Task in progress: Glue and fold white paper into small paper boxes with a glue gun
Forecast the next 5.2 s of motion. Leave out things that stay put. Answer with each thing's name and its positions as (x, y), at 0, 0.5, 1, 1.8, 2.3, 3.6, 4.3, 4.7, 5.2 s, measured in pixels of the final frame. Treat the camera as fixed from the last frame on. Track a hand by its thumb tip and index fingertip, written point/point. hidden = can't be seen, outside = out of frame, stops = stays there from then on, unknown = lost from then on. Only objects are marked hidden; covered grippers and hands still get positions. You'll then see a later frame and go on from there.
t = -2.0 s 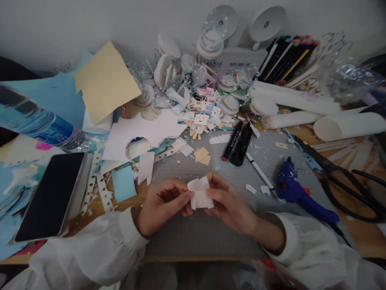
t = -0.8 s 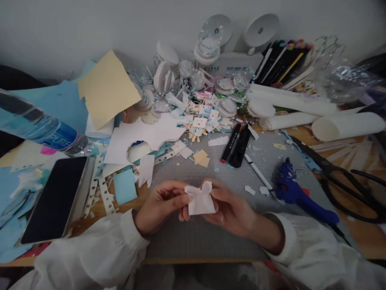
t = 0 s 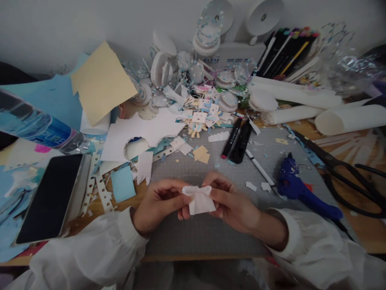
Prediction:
small folded white paper piece: (200, 200) (200, 199) (198, 194) (198, 200) (196, 200) (195, 203) (179, 249) (185, 224) (184, 215)
left hand: (192, 198)/(195, 192) (191, 199)/(194, 192) (191, 193)/(194, 187) (184, 197)/(189, 196) (186, 195)/(192, 192) (186, 195)/(188, 202) (164, 243)/(165, 237) (178, 222)/(183, 211) (184, 245)/(186, 220)
right hand: (209, 190)/(207, 190) (207, 187)/(204, 188) (207, 187)/(202, 183) (213, 198)/(211, 198) (207, 202)/(206, 199) (207, 205)/(209, 205) (256, 236)/(244, 230) (299, 202)/(303, 189) (300, 197)/(304, 186)

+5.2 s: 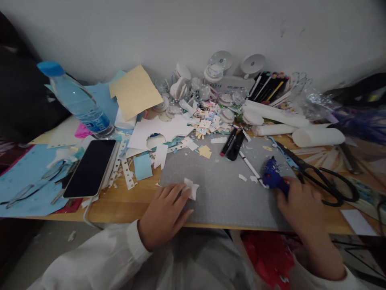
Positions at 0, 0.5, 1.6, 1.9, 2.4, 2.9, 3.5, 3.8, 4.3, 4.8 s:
small folded white paper piece: (191, 189) (196, 183) stops
blue hot glue gun: (277, 180) (302, 190) (237, 204) (234, 204) (234, 200) (230, 191) (229, 191) (236, 197) (229, 194) (294, 183)
left hand: (190, 210)/(193, 193) (192, 196)/(196, 187) (190, 194)/(191, 180) (190, 193)/(191, 179) (190, 193)/(191, 179) (190, 193)/(193, 180) (190, 193)/(193, 180) (190, 194)/(192, 181) stops
right hand: (279, 186)/(283, 180) (285, 195)/(302, 188) (231, 199)/(236, 193) (233, 198)/(235, 192) (231, 195)/(236, 190) (227, 187)/(233, 181) (228, 186)/(232, 182) (235, 191)/(238, 185) (229, 187)/(233, 184) (275, 179)/(295, 172)

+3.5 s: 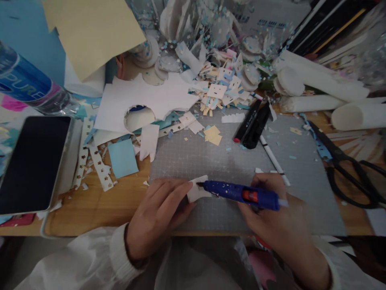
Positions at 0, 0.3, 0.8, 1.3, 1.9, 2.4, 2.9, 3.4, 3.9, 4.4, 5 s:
small folded white paper piece: (198, 188) (197, 188) (196, 189) (198, 189) (216, 181) (220, 177) (216, 179) (213, 178) (206, 180) (209, 180) (205, 182)
blue hot glue gun: (242, 194) (252, 203) (241, 197) (331, 186) (291, 171) (300, 180) stops
left hand: (191, 201)/(196, 185) (190, 201)/(193, 186) (190, 201)/(194, 184) (188, 201)/(190, 186) (197, 196)/(197, 171) (203, 193)/(205, 172) (205, 197)/(209, 172) (207, 199)/(207, 173) (209, 185)/(207, 171) (205, 182)/(211, 183) (199, 176)/(201, 179)
right hand: (244, 192)/(251, 187) (254, 199)/(260, 192) (247, 194)/(252, 189) (313, 184)/(348, 177) (295, 193)/(295, 180) (237, 185)/(230, 167) (231, 191)/(232, 169) (219, 190)/(221, 170) (212, 188)/(206, 180) (215, 181)/(217, 183) (214, 186)/(217, 187)

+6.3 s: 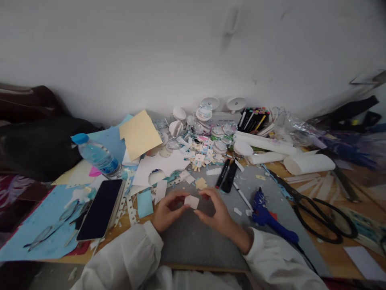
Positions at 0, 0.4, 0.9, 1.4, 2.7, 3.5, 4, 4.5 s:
small folded white paper piece: (192, 202) (195, 209) (195, 208) (196, 209) (187, 204) stops
small folded white paper piece: hidden hidden hidden hidden (216, 192) (200, 206) (205, 211) (205, 211)
left hand: (190, 206)/(189, 196) (192, 213)/(190, 203) (190, 208)/(189, 206) (192, 207)/(191, 209) (187, 207)/(189, 199) (183, 208)/(189, 206) (167, 200)/(176, 196) (140, 226)/(152, 219)
right hand: (197, 210)/(199, 195) (200, 213)/(200, 206) (200, 209)/(200, 207) (202, 205)/(202, 209) (218, 187)/(218, 192) (205, 203)/(203, 201) (231, 221)/(217, 214) (279, 233)/(281, 226)

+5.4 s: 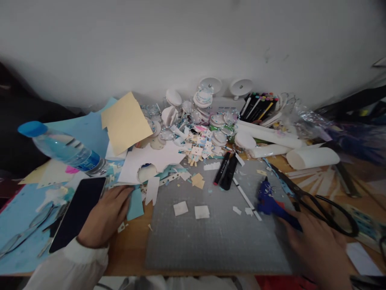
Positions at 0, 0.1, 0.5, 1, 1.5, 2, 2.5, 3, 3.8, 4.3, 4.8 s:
black utility knife: (229, 172) (229, 172) (229, 172) (229, 172) (229, 172) (234, 167) (238, 175) stops
white board with round cutouts: (151, 160) (151, 160) (151, 160) (151, 160) (151, 160) (151, 160) (151, 160) (151, 160) (150, 163) (157, 165) (164, 155)
left hand: (130, 199)/(136, 189) (130, 198)/(136, 188) (154, 202)/(159, 195) (165, 202)/(172, 200) (163, 199)/(171, 196) (161, 206)/(168, 203) (170, 196)/(179, 188) (160, 188)/(170, 180) (127, 184)/(132, 176) (142, 176)/(156, 160) (148, 160)/(162, 144)
right hand: (285, 218)/(287, 212) (287, 219)/(289, 212) (265, 221)/(259, 211) (220, 220)/(209, 208) (242, 211)/(239, 208) (225, 193)/(219, 184) (201, 188)/(194, 178) (204, 190)/(195, 182) (247, 193)/(244, 187) (230, 201)/(223, 195) (208, 210)/(202, 207)

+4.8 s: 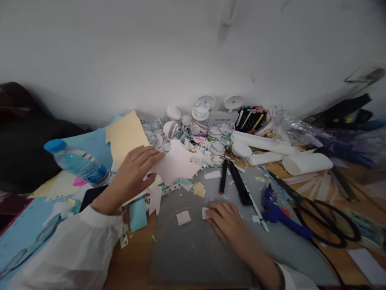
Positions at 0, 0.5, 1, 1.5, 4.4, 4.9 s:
black utility knife: (239, 184) (241, 181) (245, 172) (209, 213) (255, 265) (227, 215)
white board with round cutouts: (168, 165) (163, 210) (152, 224) (128, 264) (175, 260) hidden
left hand: (154, 170)/(166, 155) (152, 222)/(166, 195) (138, 238)/(152, 210) outside/(118, 258) outside unknown
right hand: (212, 218)/(206, 215) (242, 189)/(245, 187) (247, 181)/(248, 178) (204, 220)/(203, 215) (274, 289)/(257, 255) (230, 224)/(224, 212)

